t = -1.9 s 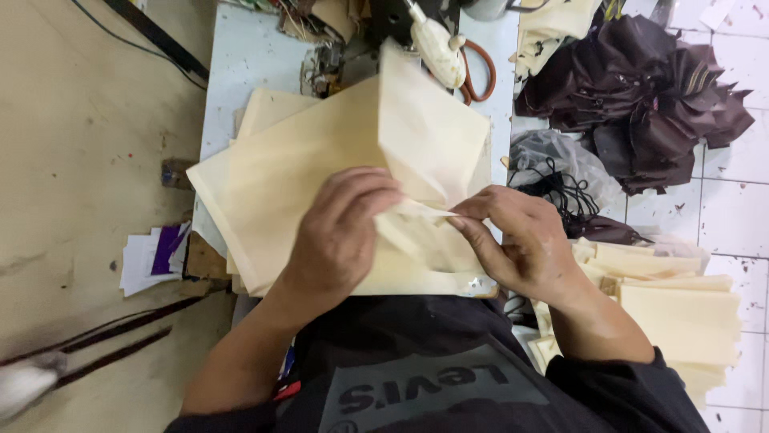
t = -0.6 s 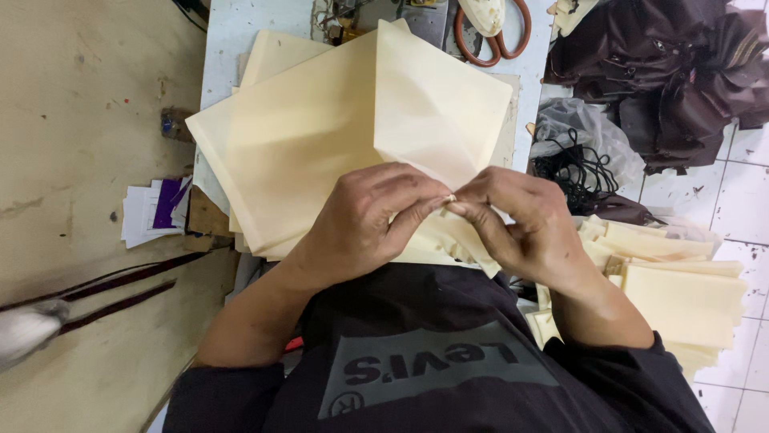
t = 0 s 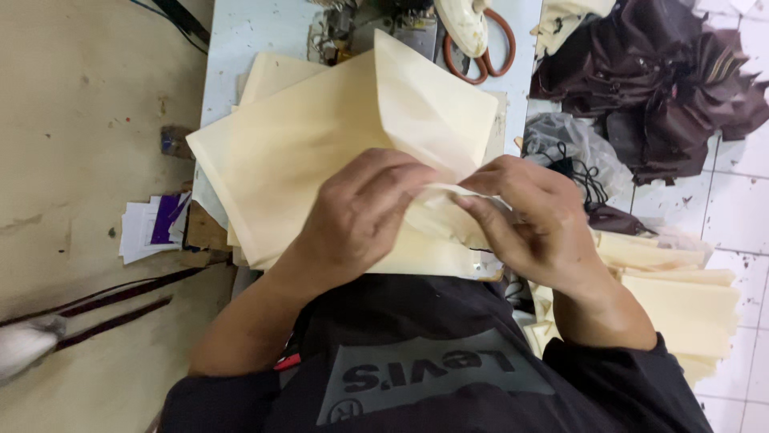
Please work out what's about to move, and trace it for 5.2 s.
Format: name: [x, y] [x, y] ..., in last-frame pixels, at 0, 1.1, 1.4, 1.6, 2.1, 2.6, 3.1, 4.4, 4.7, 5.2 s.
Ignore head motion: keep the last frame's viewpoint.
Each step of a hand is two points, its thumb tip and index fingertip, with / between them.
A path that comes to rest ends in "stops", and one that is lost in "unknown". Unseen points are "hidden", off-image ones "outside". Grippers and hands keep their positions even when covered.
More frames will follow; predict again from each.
cream fabric pouch with black drawstring: [435, 144] [438, 149] [440, 144] [442, 142] [432, 135] [428, 136] [431, 124] [439, 172] [437, 172] [434, 163]
left hand: [413, 185]/[428, 171] [395, 170]/[402, 170] [406, 181]/[412, 168] [414, 189]/[424, 175] [359, 147]/[369, 143] [356, 133]/[370, 129] [377, 166]/[383, 158] [420, 195]/[423, 185] [425, 197]/[421, 188] [385, 185]/[388, 174]
right hand: [461, 201]/[464, 191] [469, 209]/[477, 188] [458, 194]/[453, 186] [463, 192]/[455, 188] [507, 188]/[510, 177] [511, 168]/[516, 160] [552, 146]/[556, 124] [468, 186]/[470, 193] [463, 191]/[464, 196] [511, 193]/[512, 189]

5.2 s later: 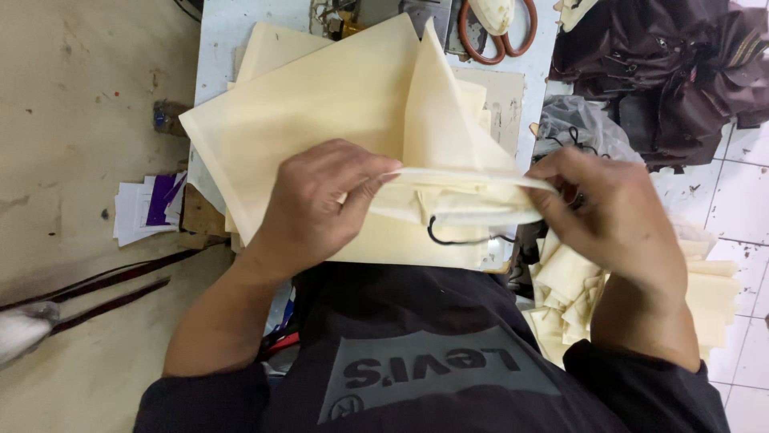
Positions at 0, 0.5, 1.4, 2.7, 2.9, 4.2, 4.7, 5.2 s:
cream fabric pouch with black drawstring: [447, 150] [454, 159] [467, 157] [452, 150] [452, 151] [479, 153] [477, 169] [472, 165]
left hand: [394, 174]/[398, 163] [421, 182]/[427, 168] [431, 177]/[440, 161] [391, 158]/[389, 157] [409, 165]/[423, 162] [405, 166]/[413, 129] [454, 191]/[460, 186] [439, 196]/[447, 191]
right hand: [528, 185]/[529, 181] [481, 182]/[480, 176] [499, 183]/[502, 183] [521, 192]/[533, 191] [486, 211]/[504, 179] [483, 177]/[484, 175] [473, 192]/[470, 196] [472, 198]/[469, 205]

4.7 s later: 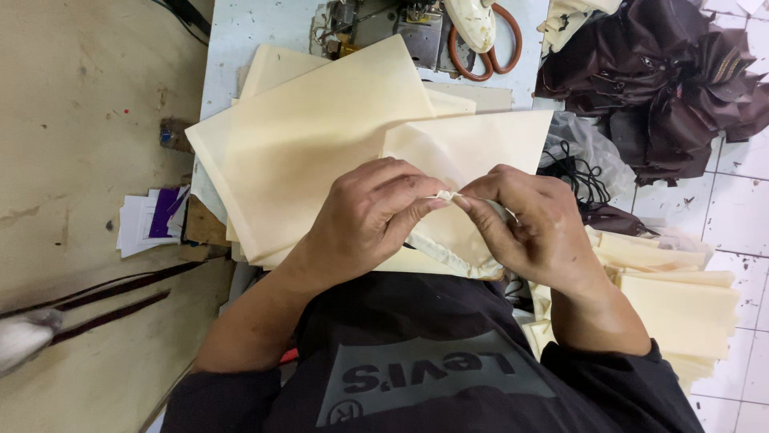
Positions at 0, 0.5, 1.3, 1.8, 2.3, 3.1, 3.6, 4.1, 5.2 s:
cream fabric pouch with black drawstring: [464, 174] [459, 171] [456, 169] [471, 175] [475, 174] [472, 168] [473, 169] [472, 163] [441, 176]
left hand: [443, 195]/[448, 190] [429, 200]/[437, 196] [430, 205]/[437, 196] [423, 206]/[420, 184] [432, 205]/[434, 204] [435, 199]/[440, 198] [428, 195]/[435, 196] [436, 211]/[428, 181] [380, 198]/[385, 190]
right hand: [461, 197]/[458, 201] [460, 203]/[458, 210] [461, 216]/[468, 202] [465, 201]/[461, 201] [458, 207]/[456, 209] [452, 198]/[453, 200] [454, 201]/[450, 199] [447, 201]/[441, 200] [442, 204]/[441, 197]

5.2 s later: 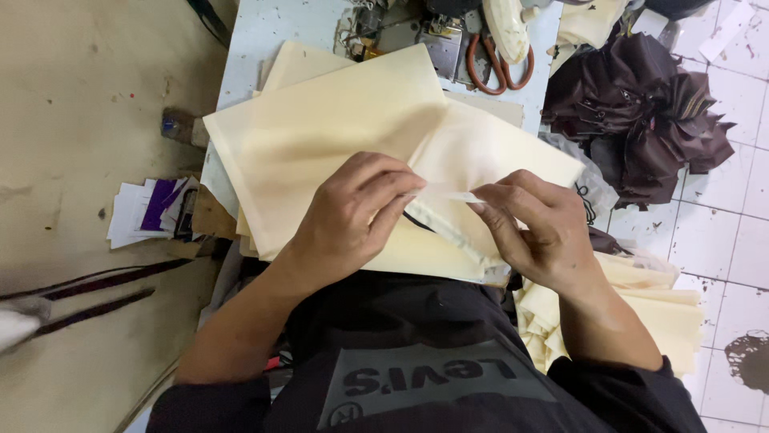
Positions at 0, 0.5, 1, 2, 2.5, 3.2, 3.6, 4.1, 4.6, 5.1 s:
cream fabric pouch with black drawstring: [478, 174] [481, 154] [486, 141] [493, 172] [496, 206] [528, 130] [530, 129] [532, 126] [492, 157] [441, 203]
left hand: [416, 192]/[424, 184] [430, 178]/[433, 182] [445, 161]/[444, 167] [463, 165]/[462, 171] [469, 145]/[479, 161] [462, 147]/[456, 139] [458, 152]/[454, 136] [471, 159]/[490, 127] [538, 120]/[497, 103] [502, 132]/[478, 128]
right hand: [474, 202]/[474, 195] [464, 184]/[457, 187] [481, 185]/[483, 169] [474, 177]/[472, 172] [488, 163]/[484, 181] [482, 171]/[490, 144] [468, 171]/[472, 155] [488, 164]/[492, 151] [581, 88]/[570, 95] [519, 139]/[510, 135]

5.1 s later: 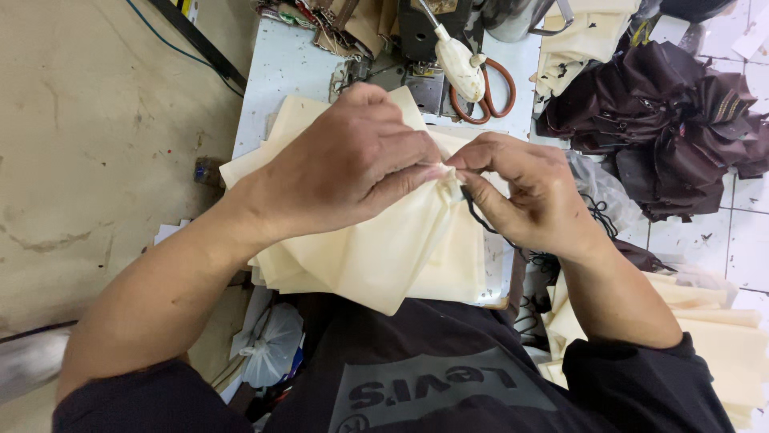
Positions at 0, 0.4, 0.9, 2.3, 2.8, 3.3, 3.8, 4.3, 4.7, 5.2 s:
cream fabric pouch with black drawstring: [396, 235] [362, 184] [375, 192] [386, 178] [346, 162] [366, 179] [368, 166] [330, 150] [382, 180] [371, 171]
left hand: [439, 171]/[423, 167] [333, 96]/[323, 136] [368, 158]/[388, 172] [350, 140]/[356, 166] [264, 102]/[278, 134] [353, 175]/[367, 182] [308, 141]/[290, 133] [253, 93]/[276, 116] [291, 158]/[314, 156] [306, 135]/[280, 142]
right hand: [463, 174]/[459, 169] [503, 169]/[498, 170] [489, 201]/[483, 191] [478, 232]/[464, 207] [513, 232]/[509, 233] [431, 235]/[428, 213] [465, 210]/[461, 199] [478, 221]/[486, 189] [439, 225]/[434, 199] [449, 206]/[449, 197]

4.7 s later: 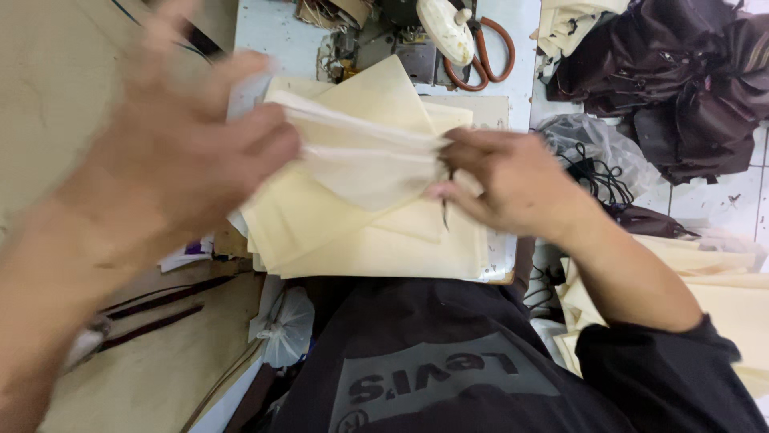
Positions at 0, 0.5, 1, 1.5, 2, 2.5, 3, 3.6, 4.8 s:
cream fabric pouch with black drawstring: [367, 156] [355, 148] [353, 149] [357, 151] [353, 161] [380, 175] [289, 177] [269, 158] [344, 139]
left hand: [269, 139]/[291, 136] [283, 113]/[256, 123] [221, 148]/[253, 122] [275, 148]/[256, 145] [317, 145]/[297, 137] [355, 164]/[356, 163] [255, 111]/[244, 131] [200, 123]/[215, 139] [313, 162]/[288, 158]
right hand: [428, 200]/[426, 174] [440, 180]/[440, 171] [444, 186]/[440, 170] [439, 198]/[455, 181] [415, 198]/[420, 187] [387, 212]/[388, 171] [443, 198]/[450, 192] [426, 155]/[425, 152] [457, 167]/[457, 162]

